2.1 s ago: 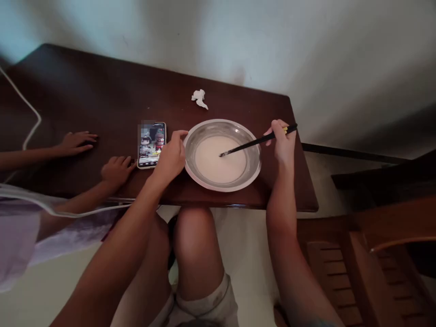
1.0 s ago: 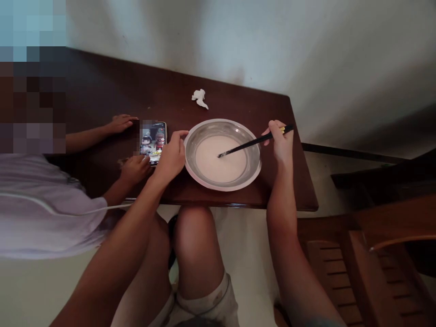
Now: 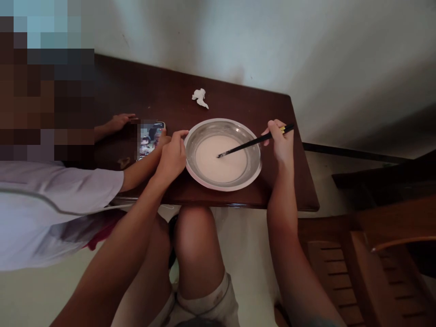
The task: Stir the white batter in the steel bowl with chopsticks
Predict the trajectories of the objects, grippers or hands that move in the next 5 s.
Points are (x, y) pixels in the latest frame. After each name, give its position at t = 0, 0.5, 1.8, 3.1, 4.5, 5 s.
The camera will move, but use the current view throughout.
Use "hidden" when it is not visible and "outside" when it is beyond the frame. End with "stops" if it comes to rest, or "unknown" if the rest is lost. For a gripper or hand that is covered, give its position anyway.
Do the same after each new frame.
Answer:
pair of black chopsticks: (256, 142) (247, 146) (254, 144) (259, 139) (254, 145) (248, 144)

